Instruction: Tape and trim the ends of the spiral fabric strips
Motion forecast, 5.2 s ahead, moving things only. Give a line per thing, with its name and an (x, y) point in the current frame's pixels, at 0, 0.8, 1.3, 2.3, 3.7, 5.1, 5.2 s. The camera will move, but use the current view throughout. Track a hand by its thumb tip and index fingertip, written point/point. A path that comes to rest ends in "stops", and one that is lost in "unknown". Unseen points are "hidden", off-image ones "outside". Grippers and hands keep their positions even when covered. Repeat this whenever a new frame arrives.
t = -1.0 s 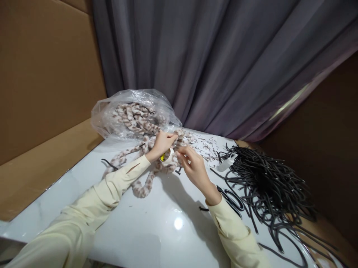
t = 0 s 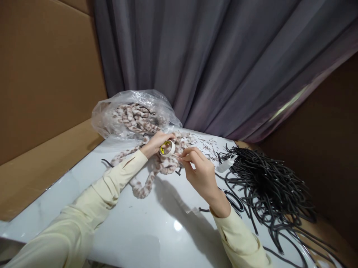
white tape roll with yellow core: (167, 148) (179, 176) (179, 175) (178, 183) (189, 180) (188, 175) (188, 174)
fluffy beige spiral fabric strip: (169, 163) (174, 168) (172, 167) (166, 176) (174, 174) (174, 171) (174, 171)
left hand: (177, 137)/(171, 140) (181, 160)/(174, 163) (185, 159)/(185, 163) (183, 166)/(177, 172) (190, 163)/(187, 168) (190, 160)/(183, 165) (191, 160)/(183, 165)
right hand: (183, 157)/(183, 166) (192, 170)/(191, 172) (194, 164)/(193, 167) (191, 167)/(192, 168) (192, 157)/(199, 152) (193, 160)/(188, 163) (194, 160)/(190, 164)

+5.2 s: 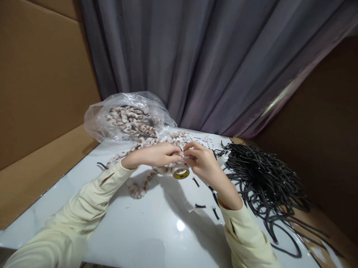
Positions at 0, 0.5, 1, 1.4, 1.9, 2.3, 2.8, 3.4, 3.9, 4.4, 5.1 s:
white tape roll with yellow core: (181, 171) (181, 171) (182, 166) (181, 166) (183, 168) (181, 173) (176, 157) (183, 160) (180, 161) (183, 162) (187, 152)
fluffy beige spiral fabric strip: (166, 169) (169, 169) (172, 167) (171, 166) (171, 169) (169, 176) (167, 163) (175, 167) (177, 171) (179, 174) (179, 177)
left hand: (182, 158)/(175, 163) (189, 154)/(182, 158) (189, 151)/(184, 151) (188, 150)/(185, 151) (191, 148)/(184, 156) (194, 151)/(187, 157) (185, 137)/(177, 146) (192, 146)/(185, 152) (191, 146)/(182, 152) (192, 151)/(184, 156) (191, 158)/(184, 161)
right hand: (186, 157)/(182, 161) (188, 156)/(186, 161) (190, 153)/(185, 156) (188, 153)/(186, 150) (191, 149)/(188, 143) (192, 148)/(187, 152) (182, 161)/(178, 148) (179, 156)/(178, 155) (180, 159)/(182, 158) (190, 155)/(183, 154) (184, 154)/(181, 148)

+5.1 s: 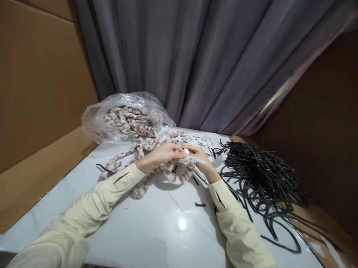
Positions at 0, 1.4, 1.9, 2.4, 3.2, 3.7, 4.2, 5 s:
white tape roll with yellow core: (186, 152) (193, 147) (196, 145) (195, 148) (182, 160) (185, 167) (186, 166) (180, 161)
fluffy beige spiral fabric strip: (178, 176) (175, 181) (175, 180) (175, 181) (182, 147) (180, 153) (177, 164) (182, 176)
left hand: (190, 157)/(183, 160) (188, 161)/(183, 159) (189, 161)/(185, 155) (184, 159)/(184, 154) (185, 142)/(189, 141) (182, 149)/(191, 147) (192, 149)/(186, 155) (190, 149)/(179, 155)
right hand: (182, 153)/(179, 148) (192, 143)/(189, 140) (196, 141)/(193, 138) (194, 143)/(191, 141) (187, 155)/(191, 139) (187, 153)/(189, 149) (194, 151)/(191, 157) (187, 154)/(186, 158)

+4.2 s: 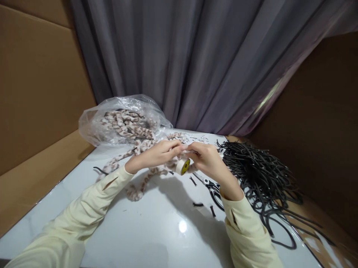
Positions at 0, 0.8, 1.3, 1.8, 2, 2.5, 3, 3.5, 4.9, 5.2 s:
white tape roll with yellow core: (183, 166) (176, 162) (180, 161) (181, 146) (181, 141) (179, 138) (185, 142) (187, 138) (187, 140) (190, 138)
fluffy beige spiral fabric strip: (173, 165) (179, 176) (179, 182) (180, 182) (181, 183) (179, 183) (177, 180) (177, 168) (181, 163) (180, 164)
left hand: (187, 150)/(183, 155) (186, 149)/(175, 156) (185, 146)/(180, 173) unknown
right hand: (190, 152)/(188, 157) (183, 155)/(183, 159) (183, 155)/(184, 162) (184, 155)/(182, 161) (183, 156)/(179, 161) (180, 157)/(186, 153) (181, 152)/(182, 144) (184, 144)/(179, 135) (184, 151)/(182, 145) (185, 151)/(183, 144)

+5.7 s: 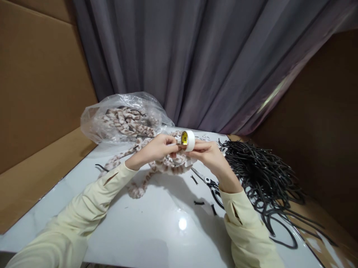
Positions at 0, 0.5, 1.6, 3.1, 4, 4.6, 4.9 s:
white tape roll with yellow core: (188, 141) (191, 157) (191, 167) (190, 168) (185, 159) (180, 157) (173, 154)
fluffy beige spiral fabric strip: (178, 165) (176, 159) (178, 158) (177, 161) (174, 159) (172, 158) (166, 158)
left hand: (181, 148)/(177, 154) (186, 144)/(183, 149) (189, 153)/(187, 155) (186, 163)/(184, 162) unknown
right hand: (185, 153)/(181, 149) (193, 157)/(196, 156) (199, 154)/(193, 156) (189, 159)/(186, 159) (185, 158)/(190, 158) (183, 154)/(189, 148) (213, 183)/(215, 184)

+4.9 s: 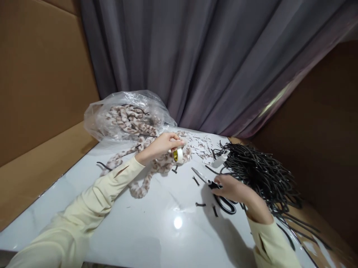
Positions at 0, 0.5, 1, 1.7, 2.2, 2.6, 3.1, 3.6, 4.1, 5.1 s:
white tape roll with yellow core: (178, 155) (175, 157) (177, 159) (177, 164) (174, 167) (173, 167) (178, 204) stops
fluffy beige spiral fabric strip: (171, 159) (165, 160) (165, 160) (165, 162) (162, 163) (162, 163) (167, 160) (171, 164) (177, 169) (177, 171)
black-handled scissors: (214, 185) (220, 184) (215, 179) (212, 175) (210, 175) (209, 172) (224, 183) (216, 181) (221, 189) (221, 189)
left hand: (188, 143)/(181, 146) (185, 146)/(181, 148) (187, 149)/(183, 151) (187, 153)/(184, 155) (187, 156)/(185, 158) (188, 154)/(183, 157) (184, 143)/(175, 150) (190, 146)/(177, 151) (193, 150)/(186, 154) (189, 147)/(186, 154)
right hand: (215, 186)/(218, 186) (231, 195)/(229, 189) (220, 191)/(230, 186) (215, 186)/(225, 179) (217, 183)/(223, 177) (215, 180)/(223, 178) (229, 190)/(233, 189) (213, 173)/(210, 169) (191, 153)/(184, 151) (194, 152)/(187, 149)

